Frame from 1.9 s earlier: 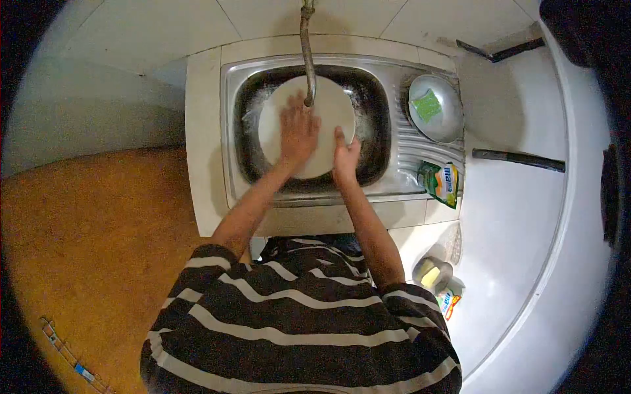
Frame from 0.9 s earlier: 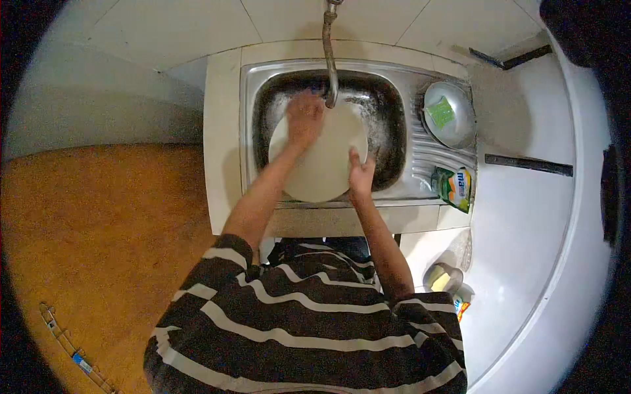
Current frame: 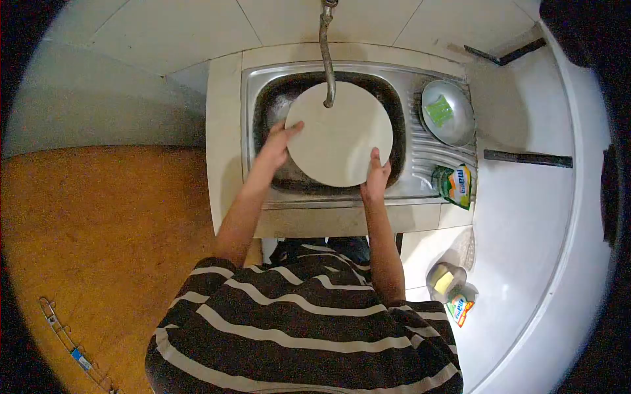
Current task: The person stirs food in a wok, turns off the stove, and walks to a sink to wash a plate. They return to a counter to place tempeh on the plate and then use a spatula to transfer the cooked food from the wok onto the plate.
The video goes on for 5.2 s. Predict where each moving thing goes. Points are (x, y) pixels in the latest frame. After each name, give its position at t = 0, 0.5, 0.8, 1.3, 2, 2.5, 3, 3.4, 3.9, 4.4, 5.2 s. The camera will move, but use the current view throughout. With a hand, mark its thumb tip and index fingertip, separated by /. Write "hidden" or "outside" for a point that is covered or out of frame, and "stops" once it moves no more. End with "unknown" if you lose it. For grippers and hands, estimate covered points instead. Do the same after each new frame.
large white round plate: (339, 134) (323, 149) (323, 161) (304, 146) (299, 134) (321, 137) (335, 148) (347, 140) (334, 148) (317, 135) (322, 131)
left hand: (302, 122)/(306, 118) (289, 133)/(292, 131) (284, 147)/(288, 146) (262, 137)/(268, 136) (264, 125)/(265, 126) (280, 122)/(281, 121) (354, 108)/(346, 87) (324, 115)/(337, 121) (301, 137)/(312, 138) (280, 140)/(293, 139) (275, 135)/(287, 133)
right hand: (375, 149)/(374, 143) (353, 141)/(364, 121) (307, 128)/(313, 107) (309, 117)/(318, 94) (283, 151)/(282, 126) (355, 144)/(354, 145) (358, 156)/(355, 156) (356, 164)/(366, 141) (344, 181)/(328, 161) (328, 126)/(333, 106) (351, 136)/(345, 132)

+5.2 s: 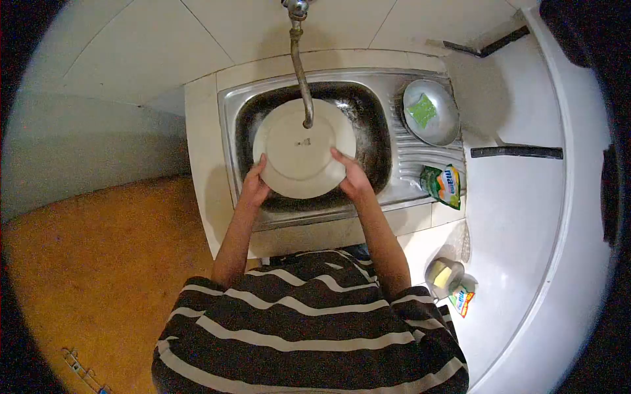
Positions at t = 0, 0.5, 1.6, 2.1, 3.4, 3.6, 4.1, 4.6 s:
large white round plate: (305, 148) (345, 163) (303, 162) (302, 156) (309, 168) (305, 156) (310, 157) (371, 174)
left hand: (258, 156)/(270, 152) (322, 125)/(314, 120) (271, 158)/(263, 147) (268, 154)/(264, 143) (292, 125)/(285, 106) (336, 164)/(339, 142) (330, 172)/(333, 149) (295, 8)/outside
right hand: (334, 151)/(328, 146) (352, 194)/(358, 185) (316, 136)/(323, 115) (329, 134)/(341, 120) (340, 170)/(341, 162) (335, 160)/(335, 152) (339, 157)/(339, 147) (398, 184)/(401, 171)

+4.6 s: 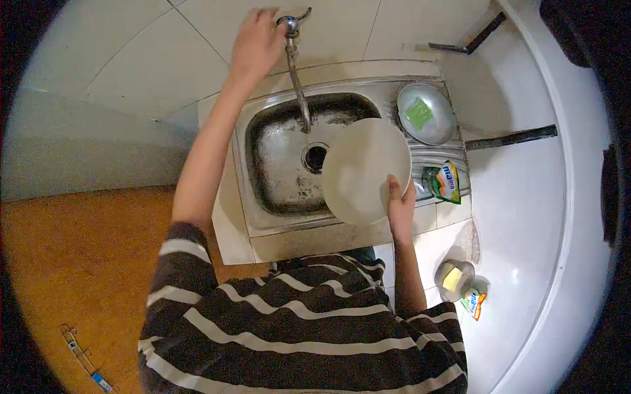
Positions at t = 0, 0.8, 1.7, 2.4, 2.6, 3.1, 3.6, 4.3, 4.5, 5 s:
large white round plate: (367, 171) (388, 187) (393, 211) (453, 312) (432, 393) outside outside outside outside outside
chrome faucet lever handle: (291, 23) (303, 36) (299, 28) (299, 28) (299, 28) hidden hidden hidden hidden hidden
left hand: (283, 28)/(277, 13) (336, 64)/(325, 36) (352, 202)/(350, 183) (449, 287)/(448, 270) (443, 379)/(445, 367) outside outside outside outside outside
right hand: (392, 179)/(396, 168) (430, 213)/(430, 204) (360, 208)/(374, 183) (453, 346)/(453, 333) outside outside outside outside outside outside

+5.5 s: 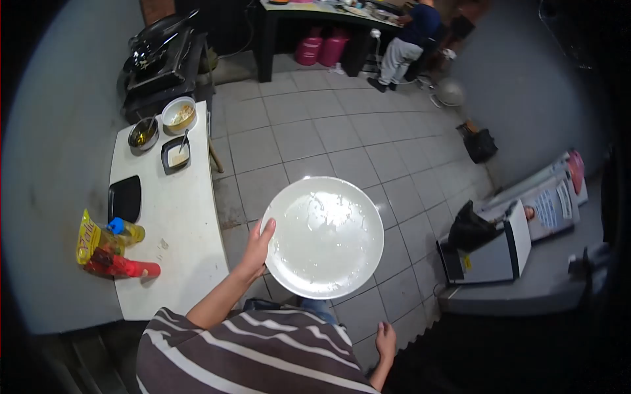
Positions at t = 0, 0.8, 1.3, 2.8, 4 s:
large white round plate: (322, 237) (350, 70) (353, 32) (327, 2) (321, 2)
left hand: (273, 221)/(280, 215) (323, 60)/(321, 65) (338, 22)/(335, 27) outside outside/(312, 0)
right hand: (379, 324)/(384, 321) (377, 69)/(374, 71) (373, 32)/(371, 35) outside/(340, 3) (332, 3)/(331, 5)

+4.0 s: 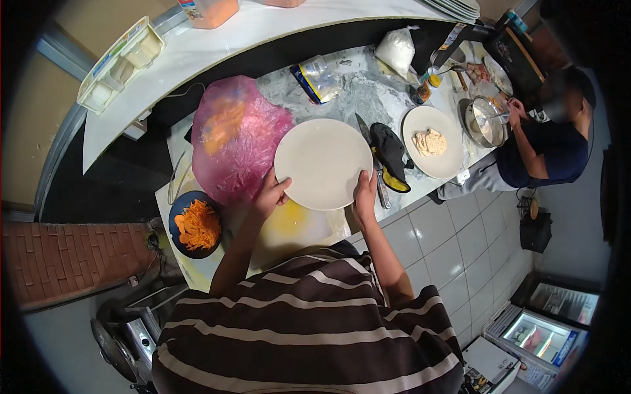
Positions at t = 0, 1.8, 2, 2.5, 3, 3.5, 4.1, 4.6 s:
large white round plate: (323, 164) (324, 145) stops
left hand: (291, 180)/(289, 165) (337, 230)/(335, 209) (350, 245)/(352, 228) (295, 273)/(317, 265) (296, 385)/(295, 379) outside outside outside
right hand: (365, 170)/(363, 163) (410, 245)/(414, 243) (388, 242)/(389, 234) (350, 257)/(332, 260) (331, 356)/(325, 357) outside outside outside

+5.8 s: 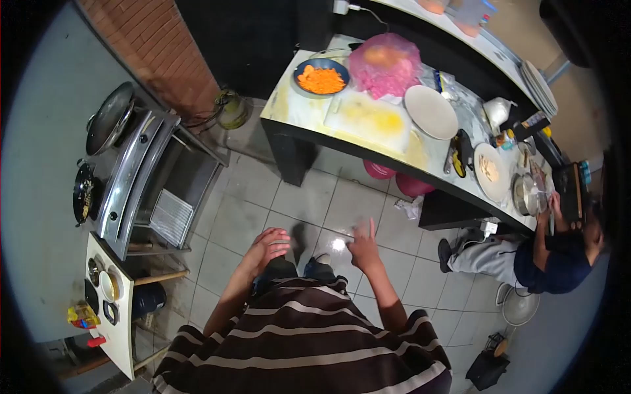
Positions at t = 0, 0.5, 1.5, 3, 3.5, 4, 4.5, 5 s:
large white round plate: (431, 112) (431, 112) (432, 112) (441, 87) (428, 98) (436, 115) (433, 109) (427, 109)
left hand: (276, 232)/(283, 231) (256, 213)/(261, 214) (411, 102)/(402, 100) (427, 71)/(424, 71) (408, 87)/(401, 89) (418, 99)/(413, 99) (411, 104)/(407, 106) (414, 118)/(412, 121)
right hand: (337, 261)/(328, 249) (340, 242)/(340, 234) (447, 133)/(453, 138) (450, 92)/(449, 81) (456, 116)/(453, 119) (455, 130)/(457, 129) (451, 124)/(454, 123) (442, 128)/(446, 128)

